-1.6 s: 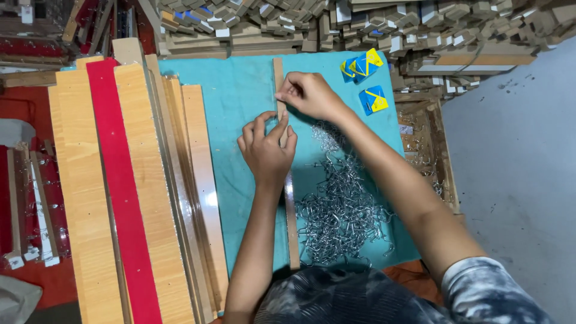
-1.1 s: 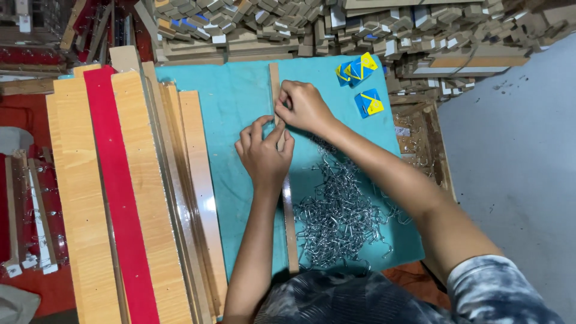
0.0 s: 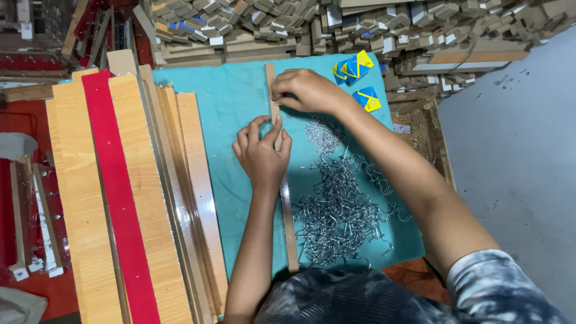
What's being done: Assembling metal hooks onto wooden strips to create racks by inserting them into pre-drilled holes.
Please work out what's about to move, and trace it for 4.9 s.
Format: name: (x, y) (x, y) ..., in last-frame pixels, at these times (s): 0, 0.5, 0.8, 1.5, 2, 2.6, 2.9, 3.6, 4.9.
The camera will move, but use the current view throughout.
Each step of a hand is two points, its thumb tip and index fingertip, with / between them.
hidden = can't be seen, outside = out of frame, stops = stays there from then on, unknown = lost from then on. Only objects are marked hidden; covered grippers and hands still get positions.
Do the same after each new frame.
wooden strip with white face: (283, 170) (283, 170) (284, 170) (283, 169) (284, 169) (283, 168) (283, 169) (283, 168) (285, 157)
small screw eye: hidden (274, 99) hidden hidden hidden hidden hidden (297, 99) (297, 99)
small screw eye: hidden hidden hidden hidden hidden hidden hidden (315, 106) (291, 210)
left hand: (280, 133)/(280, 121) (280, 133)/(280, 120) (281, 134)/(281, 121) (280, 133)/(280, 120) (280, 132)/(281, 120) (280, 132)/(281, 120) (281, 132)/(281, 121) (281, 129)/(282, 116) (299, 228)/(282, 198)
right hand: (276, 101)/(278, 101) (277, 103)/(272, 97) (272, 106)/(280, 102) (277, 100)/(275, 100) (280, 102)/(277, 98) (278, 102)/(281, 98) (274, 95)/(275, 100) (316, 107)/(314, 101) (293, 210)/(291, 203)

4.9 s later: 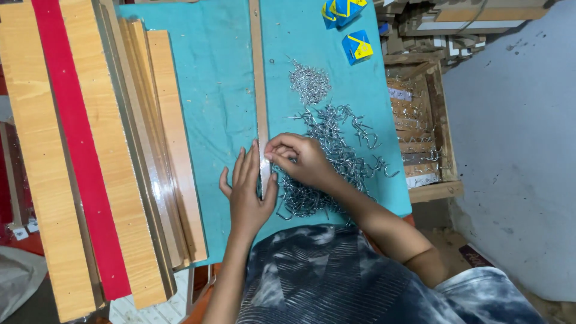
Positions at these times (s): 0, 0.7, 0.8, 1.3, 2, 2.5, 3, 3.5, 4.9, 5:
right hand: (269, 158)/(266, 151) (273, 156)/(275, 155) (273, 162)/(278, 161) (273, 160)/(272, 157) (273, 159)/(277, 161) (279, 160)/(279, 160) (280, 173)/(276, 159) (274, 162)/(269, 162) (271, 164)/(276, 168) (272, 163)/(278, 171)

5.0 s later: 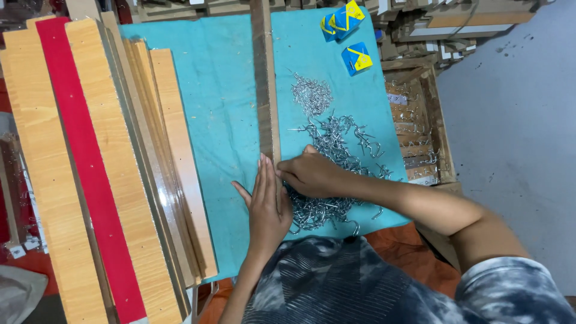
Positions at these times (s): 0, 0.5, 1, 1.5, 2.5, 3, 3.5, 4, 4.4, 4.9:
small screw eye: (268, 33) (268, 33) (268, 33) (268, 33) (268, 33) (268, 33) (268, 33) (268, 33) (268, 33) (257, 27)
left hand: (284, 191)/(270, 159) (283, 191)/(268, 159) (283, 190)/(268, 159) (282, 192)/(267, 159) (283, 191)/(266, 161) (281, 191)/(263, 162) (278, 193)/(264, 161) (278, 191)/(263, 161) (279, 190)/(263, 161) (268, 190)/(250, 163)
right hand: (278, 175)/(284, 183) (279, 175)/(289, 175) (278, 174)/(286, 173) (284, 174)/(284, 170) (277, 174)/(289, 180) (282, 168)/(280, 168) (276, 176)/(281, 171) (274, 169)/(274, 170) (270, 174)/(285, 178) (296, 160)/(306, 171)

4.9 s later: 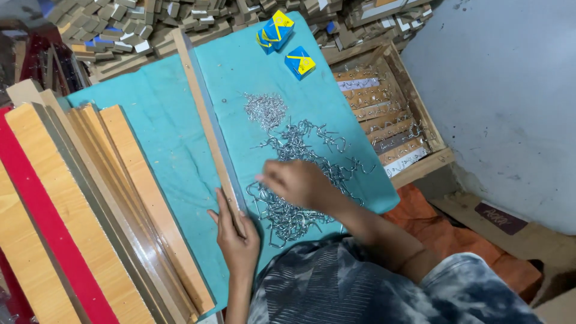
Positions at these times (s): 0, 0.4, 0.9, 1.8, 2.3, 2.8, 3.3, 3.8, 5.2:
wooden strip with white face: (213, 137) (208, 143) (206, 147) (211, 148) (211, 143) (210, 145) (212, 144) stops
small screw eye: (188, 66) (169, 78) (171, 90) stops
metal hook: hidden (323, 138) (301, 177) (251, 221) (250, 229) (249, 237) stops
metal hook: hidden hidden hidden hidden hidden hidden (325, 128) (238, 172) (232, 184)
left hand: (241, 214)/(217, 193) (221, 218)/(210, 194) (263, 233)/(206, 191) (262, 236)/(210, 191) (267, 230)/(214, 197) (261, 238)/(214, 195) (272, 232)/(228, 189) (274, 233)/(227, 191) (270, 240)/(225, 191)
right hand: (259, 179)/(274, 186) (316, 139)/(324, 140) (282, 184)/(281, 180) (253, 218)/(254, 219) (257, 227)/(244, 233) (316, 132)/(316, 123) (328, 134)/(330, 135) (240, 175)/(234, 171) (234, 187)/(238, 188)

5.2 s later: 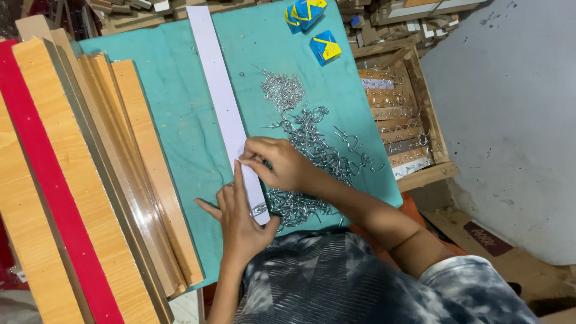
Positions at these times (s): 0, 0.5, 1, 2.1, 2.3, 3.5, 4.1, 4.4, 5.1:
wooden strip with white face: (229, 119) (232, 122) (229, 130) stops
metal hook: (243, 157) (245, 163) (238, 172) stops
metal hook: hidden hidden hidden (252, 108) (237, 109) (224, 121) stops
left hand: (270, 222)/(233, 164) (269, 225)/(234, 168) (275, 223)/(227, 172) (269, 223)/(234, 175) stops
right hand: (244, 162)/(247, 163) (247, 166)/(246, 166) (355, 133)/(356, 123) (243, 115)/(246, 112) (233, 112)/(237, 111) (227, 126)/(232, 120) (247, 128)/(246, 104) (277, 128)/(284, 122) (226, 70)/(229, 66)

